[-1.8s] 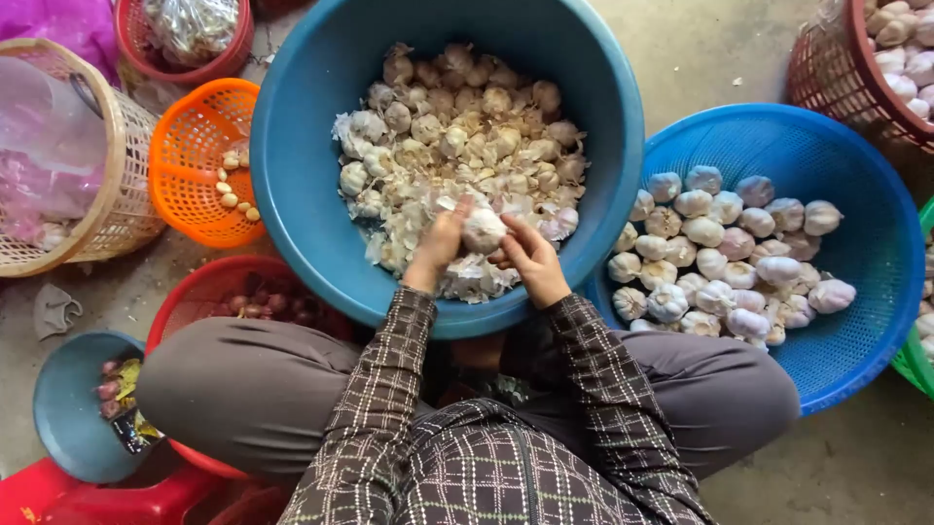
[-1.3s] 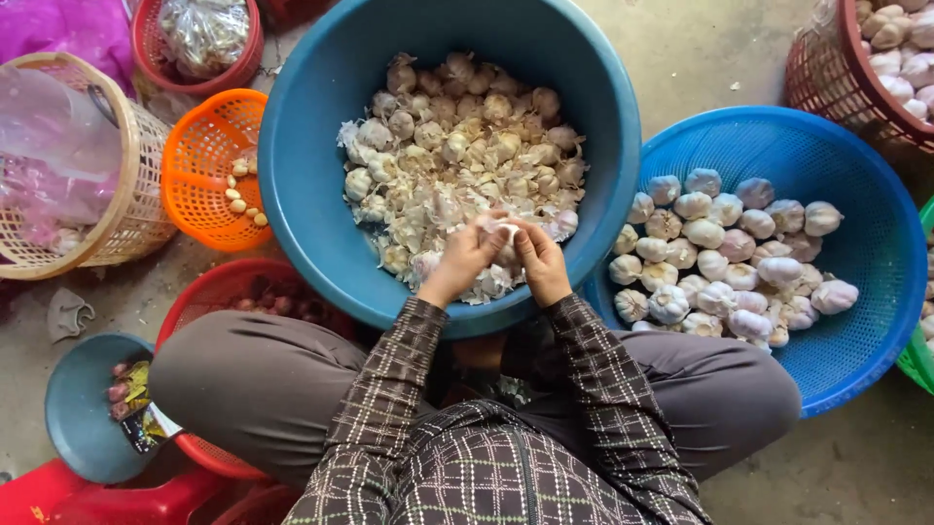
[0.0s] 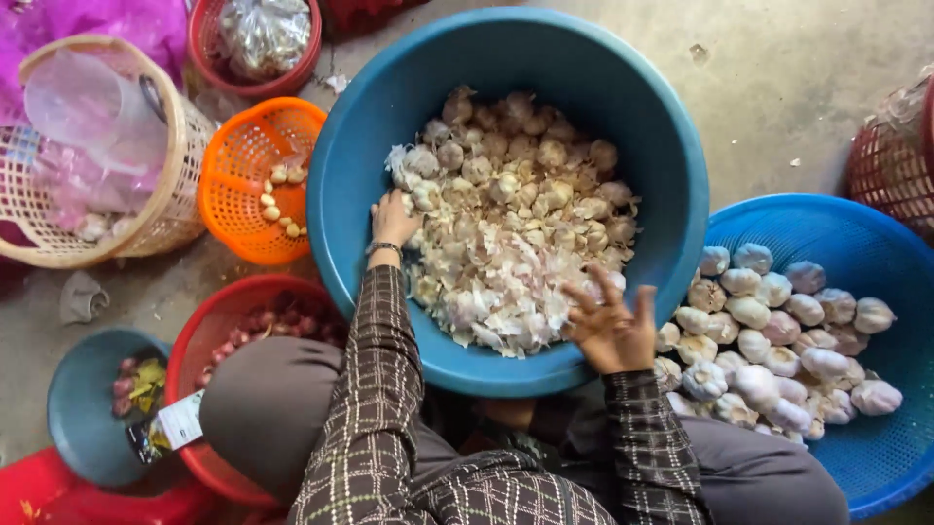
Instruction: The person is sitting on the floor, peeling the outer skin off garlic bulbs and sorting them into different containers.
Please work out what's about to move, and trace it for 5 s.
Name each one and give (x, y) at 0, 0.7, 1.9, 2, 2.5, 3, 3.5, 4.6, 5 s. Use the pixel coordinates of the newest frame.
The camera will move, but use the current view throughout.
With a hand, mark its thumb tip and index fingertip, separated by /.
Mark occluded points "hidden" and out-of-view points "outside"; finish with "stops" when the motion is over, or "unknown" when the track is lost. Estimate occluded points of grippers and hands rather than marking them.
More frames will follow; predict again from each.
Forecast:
white garlic bulb: (400, 209) (531, 266) (560, 310) (565, 310) (586, 304) (569, 291) (772, 372) (798, 422) (798, 422)
white garlic bulb: hidden (410, 259) (410, 259) (410, 259) (410, 259) (410, 259) (397, 243) (558, 294) (591, 287)
left hand: (418, 213)/(403, 191) (514, 235)/(530, 242) (544, 279)/(569, 276) (548, 284)/(567, 270) (584, 311)/(602, 298) (564, 305)/(556, 290) (414, 241)/(408, 228) (550, 261)/(551, 274) (541, 284)/(547, 289)
right hand: (655, 289)/(594, 262) (518, 292)/(542, 258) (589, 291)/(564, 297) (595, 288)/(567, 292) (616, 288)/(582, 305) (583, 286)/(574, 275) (714, 307)/(689, 273) (563, 292)/(555, 263) (595, 280)/(596, 264)

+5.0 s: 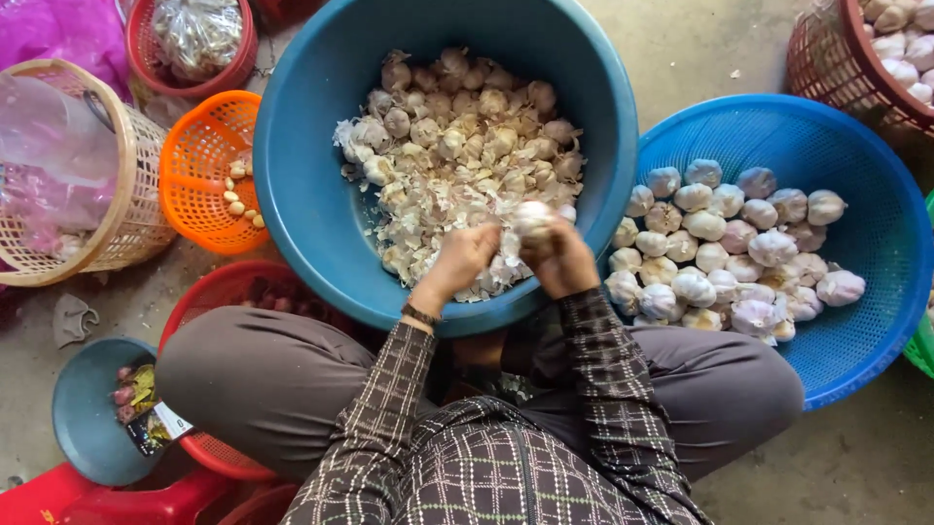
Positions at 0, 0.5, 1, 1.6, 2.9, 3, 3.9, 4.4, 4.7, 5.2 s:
white garlic bulb: (533, 222) (789, 303) stops
white garlic bulb: hidden (457, 256) (497, 235) (494, 235) (518, 254) (515, 250) (494, 241) (496, 263) (500, 253) (493, 247)
left hand: (496, 233)/(504, 239) (487, 275)/(452, 248) (480, 221)/(480, 220) (505, 259)/(496, 209) (506, 237)/(507, 276) (497, 233)/(500, 271) (486, 224)/(479, 254) (495, 229)/(499, 268) (487, 219)/(499, 221) (504, 235)/(510, 227)
right hand: (544, 220)/(542, 204) (573, 212)/(536, 201) (493, 251)/(506, 212) (516, 256)/(505, 242) (543, 223)/(528, 240) (540, 219)/(520, 234) (497, 243)/(497, 223) (500, 251)/(489, 236) (531, 220)/(497, 218) (512, 239)/(496, 234)

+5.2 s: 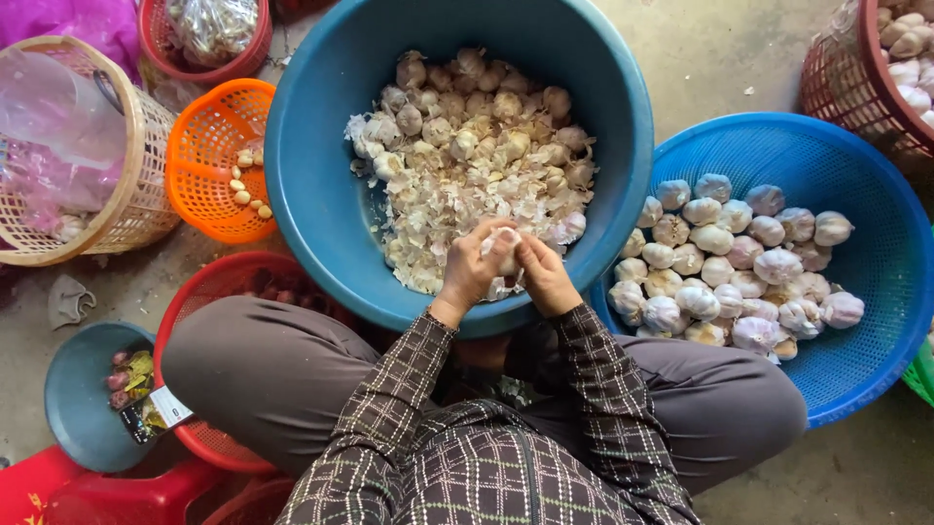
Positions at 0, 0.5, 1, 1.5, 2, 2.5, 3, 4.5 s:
white garlic bulb: (502, 248) (505, 238) (519, 233) (530, 226) (645, 222) (578, 234) (549, 247) (539, 250)
left hand: (514, 236)/(520, 228) (484, 238)/(498, 209) (518, 245)/(510, 239) (460, 203)/(471, 193) (481, 254)/(468, 239) (505, 223)/(508, 207) (525, 255)/(531, 228) (531, 257)/(540, 223)
right hand: (521, 241)/(505, 235) (514, 250)/(526, 216) (505, 247)/(535, 213) (554, 228)/(535, 225) (611, 223)/(583, 194) (583, 221)/(539, 211) (563, 223)/(522, 225) (551, 229)/(528, 217)

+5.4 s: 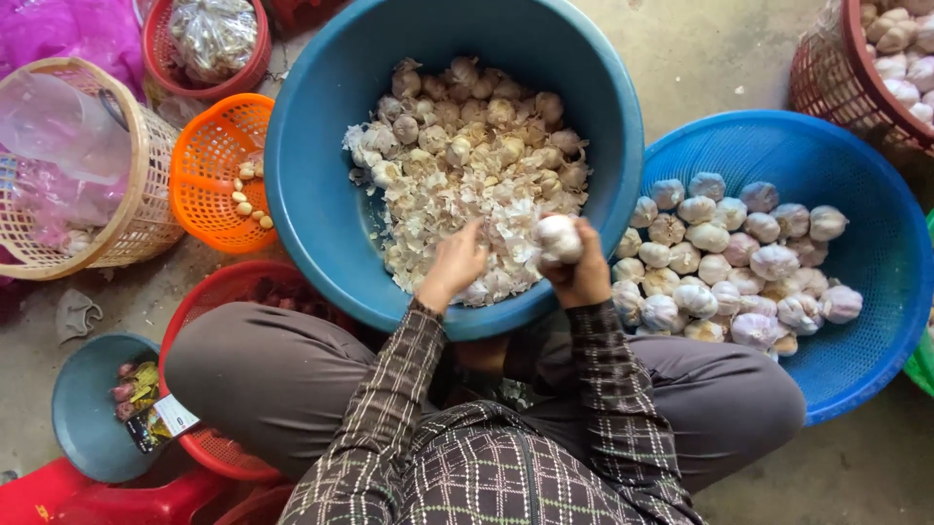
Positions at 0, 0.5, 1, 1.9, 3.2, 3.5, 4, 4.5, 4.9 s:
white garlic bulb: (558, 239) (754, 230) stops
white garlic bulb: hidden (488, 256) (500, 233) (501, 241) outside hidden hidden hidden hidden
white garlic bulb: hidden hidden hidden hidden hidden (479, 251) (490, 238) (500, 244) (460, 228)
left hand: (483, 250)/(485, 222) (500, 273)/(485, 247) (483, 207)/(492, 213) (490, 211)/(501, 204) (458, 286)/(453, 263) (481, 263)/(471, 245) (481, 219)/(478, 234) (485, 224)/(506, 216) (437, 194)/(465, 235)
right hand: (586, 218)/(550, 211) (560, 224)/(548, 211) (508, 245)/(509, 237) (520, 234)/(515, 230) outside (754, 201)/(765, 191) (511, 234)/(499, 226) (520, 232)/(516, 236) (490, 255)/(491, 248)

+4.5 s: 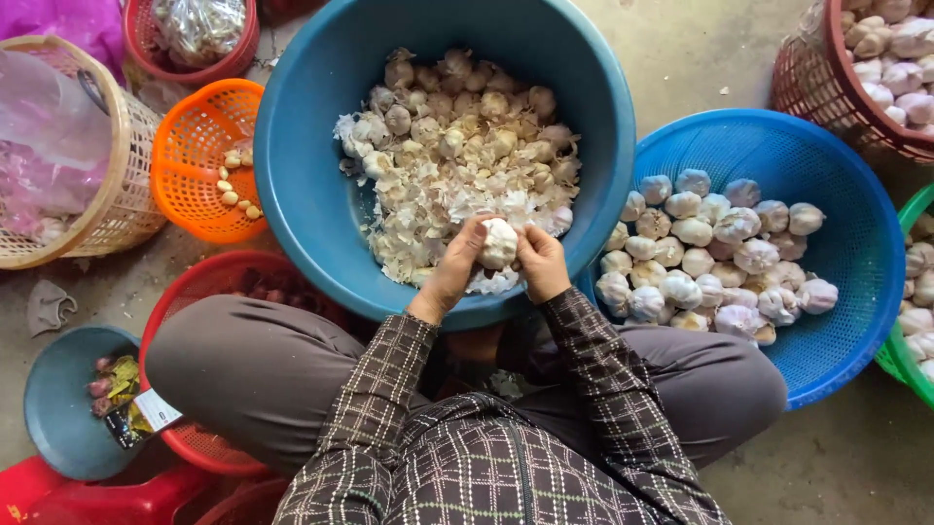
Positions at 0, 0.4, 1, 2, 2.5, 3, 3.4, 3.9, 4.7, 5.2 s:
white garlic bulb: (496, 242) (459, 225) (476, 235) (758, 307) stops
white garlic bulb: hidden hidden hidden (487, 245) (481, 233) (505, 229) (500, 233) (511, 229) hidden hidden
white garlic bulb: hidden hidden hidden hidden hidden hidden hidden hidden (492, 254) (490, 230)
left hand: (481, 222)/(502, 214) (433, 191)/(461, 233) (457, 208)/(477, 243) (505, 254)/(485, 266) (459, 221)/(468, 226) (473, 225)/(477, 199) (492, 231)/(492, 216) (457, 243)/(457, 243) (502, 275)/(495, 272) (469, 211)/(477, 251)
right hand: (514, 230)/(510, 234) (484, 252)/(486, 245) (509, 236)/(504, 235) (500, 239)/(498, 223) (503, 237)/(502, 219) (532, 213)/(497, 220) (501, 250)/(505, 219) (528, 230)/(520, 231) (497, 245)/(499, 227) (507, 229)/(504, 215)

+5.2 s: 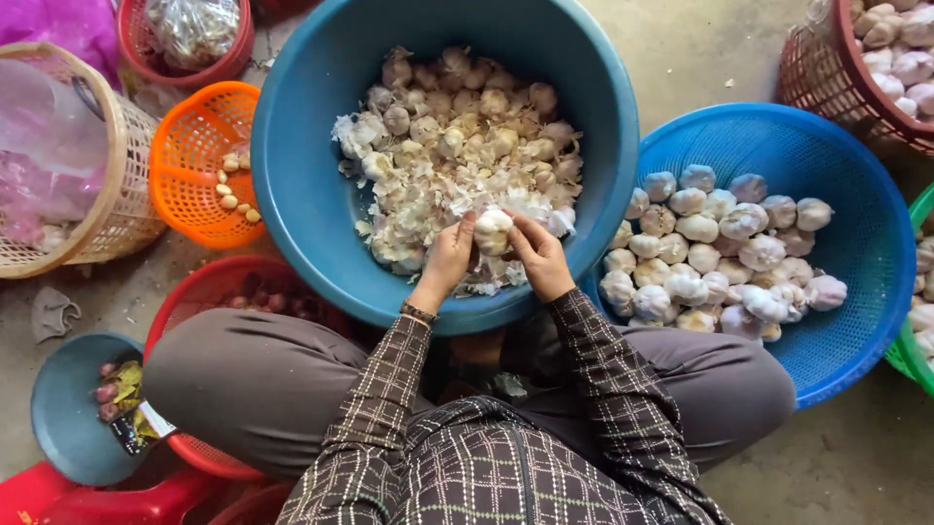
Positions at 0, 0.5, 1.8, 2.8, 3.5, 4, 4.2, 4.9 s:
white garlic bulb: (493, 230) (518, 243) (510, 261) (729, 265) stops
white garlic bulb: hidden hidden hidden (473, 229) (507, 213) (494, 214) (496, 213) (693, 209)
left hand: (471, 212)/(480, 252) (488, 219)/(498, 203) (501, 228)/(504, 261) (500, 232)/(478, 239) (486, 237)/(477, 187) (473, 219)/(478, 184) (474, 213)/(486, 189) (514, 269)/(513, 255)
right hand: (510, 230)/(507, 215) (549, 211)/(501, 215) (525, 219)/(509, 236) (483, 246)/(494, 220) (512, 217)/(511, 216) (508, 228)/(501, 214) (507, 228)/(499, 218) (658, 206)/(640, 181)

